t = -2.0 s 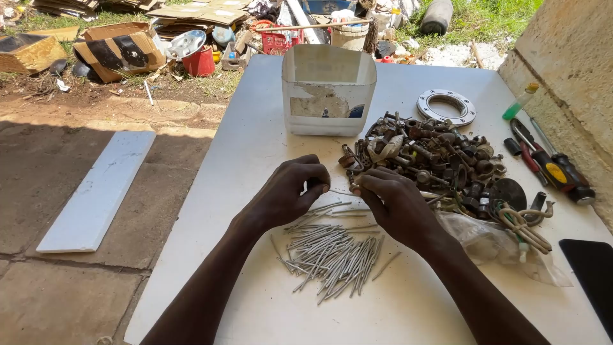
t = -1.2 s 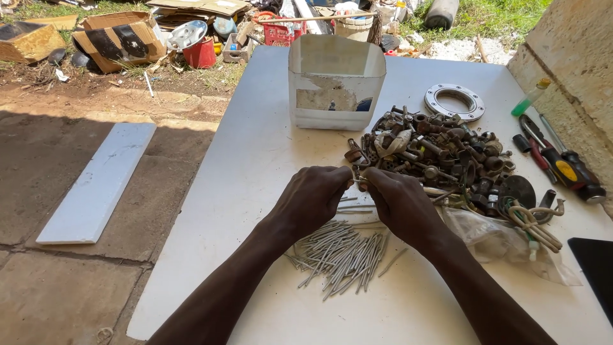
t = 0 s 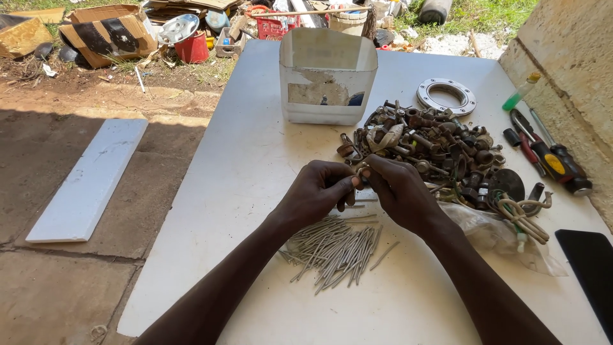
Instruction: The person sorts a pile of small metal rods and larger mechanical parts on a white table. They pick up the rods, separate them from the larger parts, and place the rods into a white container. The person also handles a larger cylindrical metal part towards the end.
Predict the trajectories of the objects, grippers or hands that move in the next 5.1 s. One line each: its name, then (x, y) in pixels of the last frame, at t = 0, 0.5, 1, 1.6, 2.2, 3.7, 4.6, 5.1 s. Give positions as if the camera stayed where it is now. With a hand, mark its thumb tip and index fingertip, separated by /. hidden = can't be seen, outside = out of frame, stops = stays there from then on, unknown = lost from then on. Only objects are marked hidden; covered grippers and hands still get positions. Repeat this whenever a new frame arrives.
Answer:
thin silver metal rod: (359, 172) (361, 183) (358, 186) (358, 171) (349, 169) (356, 177) (352, 176) (368, 166)
left hand: (356, 180)/(367, 187) (366, 176)/(365, 154) (371, 191)/(381, 154) (365, 185)/(367, 178) (326, 170)/(344, 171) (333, 179)/(349, 183) (337, 179)/(351, 181) (361, 188)/(364, 183)
right hand: (367, 166)/(367, 181) (372, 166)/(370, 182) (355, 174)/(359, 190) (374, 159)/(364, 176) (359, 171)/(358, 191) (363, 180)/(362, 203) (361, 172)/(359, 196) (376, 162)/(362, 185)

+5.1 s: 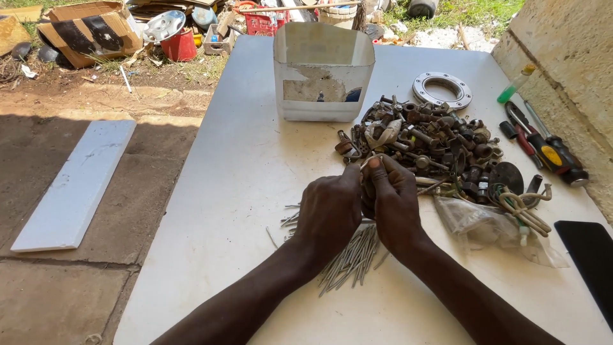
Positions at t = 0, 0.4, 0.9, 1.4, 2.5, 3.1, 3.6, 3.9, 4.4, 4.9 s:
thin silver metal rod: (366, 162) (347, 178) (347, 168) (349, 164) hidden hidden hidden hidden hidden hidden
thin silver metal rod: hidden hidden (345, 204) (345, 204) (345, 204) (345, 204) (345, 204) (323, 204) (325, 194) (334, 177)
left hand: (359, 185)/(362, 179) (327, 180)/(340, 183) (326, 174)/(331, 177) (336, 170)/(334, 184) (323, 192)/(328, 192) (320, 197)/(322, 199) (317, 181)/(322, 186) (322, 176)/(328, 179) (324, 178)/(330, 182) (326, 176)/(326, 190)
right hand: (374, 157)/(360, 181) (356, 178)/(341, 174) (352, 166)/(349, 183) (365, 166)/(355, 176) (381, 148)/(369, 166) (367, 161)/(364, 179) (339, 199)/(331, 190) (342, 198)/(336, 193) (337, 195)/(338, 187) (363, 172)/(357, 172)

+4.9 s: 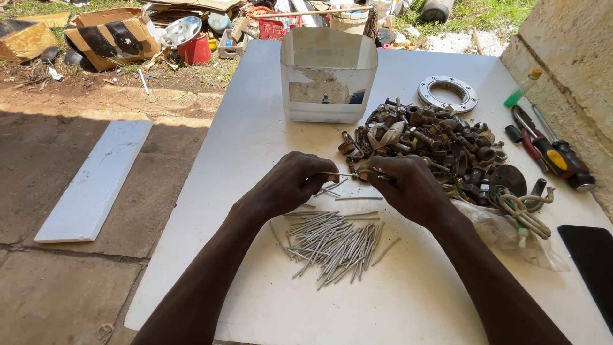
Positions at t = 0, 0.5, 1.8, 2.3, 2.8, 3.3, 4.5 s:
thin silver metal rod: (336, 174) (347, 175) (362, 153) (369, 159) (362, 161) (347, 169) (355, 192)
left hand: (330, 174)/(329, 188) (334, 171)/(341, 180) (347, 157)/(361, 176) (361, 170)/(366, 193) (351, 168)/(363, 168) (324, 167)/(333, 172) (337, 190)/(334, 197)
right hand: (367, 171)/(361, 171) (364, 176)/(352, 162) (376, 149)/(364, 163) (394, 146)/(378, 165) (378, 146)/(367, 166) (358, 167)/(361, 188) (365, 195)/(373, 206)

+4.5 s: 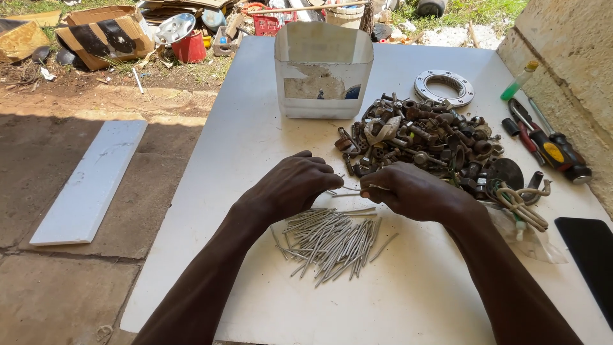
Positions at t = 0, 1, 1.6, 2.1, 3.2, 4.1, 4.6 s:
thin silver metal rod: (351, 189) (356, 173) (364, 152) (360, 153) hidden hidden hidden
thin silver metal rod: (348, 195) (348, 195) (348, 195) (348, 195) (348, 195) (356, 193) (360, 192)
left hand: (334, 187)/(331, 193) (337, 167)/(351, 173) (351, 163)/(365, 183) (353, 164)/(369, 191) (295, 162)/(301, 161) (313, 184)/(315, 184) (314, 185)/(317, 186)
right hand: (362, 191)/(370, 202) (372, 170)/(372, 198) (383, 142)/(365, 163) (359, 152)/(340, 174) (348, 153)/(337, 147) (370, 157)/(359, 154) (357, 201)/(338, 185)

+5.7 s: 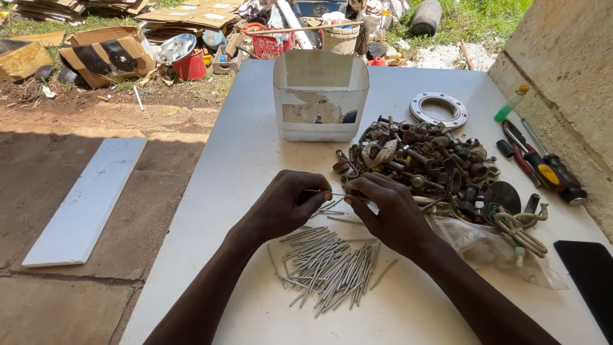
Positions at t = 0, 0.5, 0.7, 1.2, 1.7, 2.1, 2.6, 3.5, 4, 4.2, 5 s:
thin silver metal rod: (332, 194) (347, 190) (350, 188) (352, 177) (347, 188) (345, 198) (353, 191) (341, 205) (346, 220) (351, 208) (363, 194)
left hand: (327, 193)/(337, 200) (335, 192)/(339, 207) (339, 190)/(342, 206) (343, 181)/(348, 190) (332, 190)/(352, 190) (329, 195)/(343, 199) (340, 203)/(338, 211) (327, 202)/(346, 205) (327, 212)/(350, 215) (336, 205)/(352, 217) (360, 208)/(374, 215)
right hand: (348, 192)/(343, 187) (360, 189)/(356, 190) (362, 187)/(362, 196) (363, 178)/(347, 190) (356, 183)/(350, 205) (357, 200)/(340, 204) (362, 194)/(364, 198) (357, 207)/(337, 200) (365, 222)/(358, 248) (370, 210)/(362, 240) (379, 184)/(370, 212)

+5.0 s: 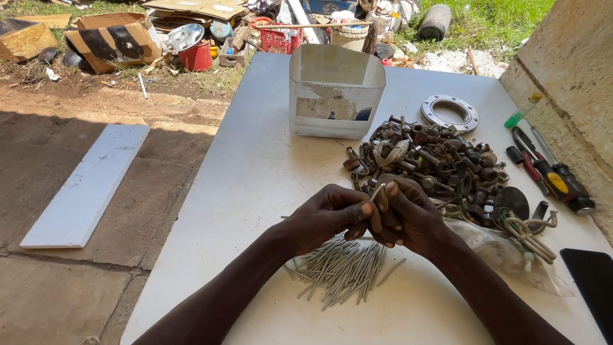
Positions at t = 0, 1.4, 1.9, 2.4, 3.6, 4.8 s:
thin silver metal rod: (376, 193) (369, 175) (359, 180) (373, 183) hidden hidden
left hand: (371, 207)/(385, 214) (356, 180)/(365, 203) (349, 182)/(343, 194) (367, 215)/(367, 215) (340, 181)/(344, 189) (349, 199)/(362, 209)
right hand: (391, 184)/(381, 212) (382, 171)/(368, 195) (375, 179)/(369, 183) (400, 161)/(380, 169) (368, 208)/(360, 199) (363, 199)/(352, 199)

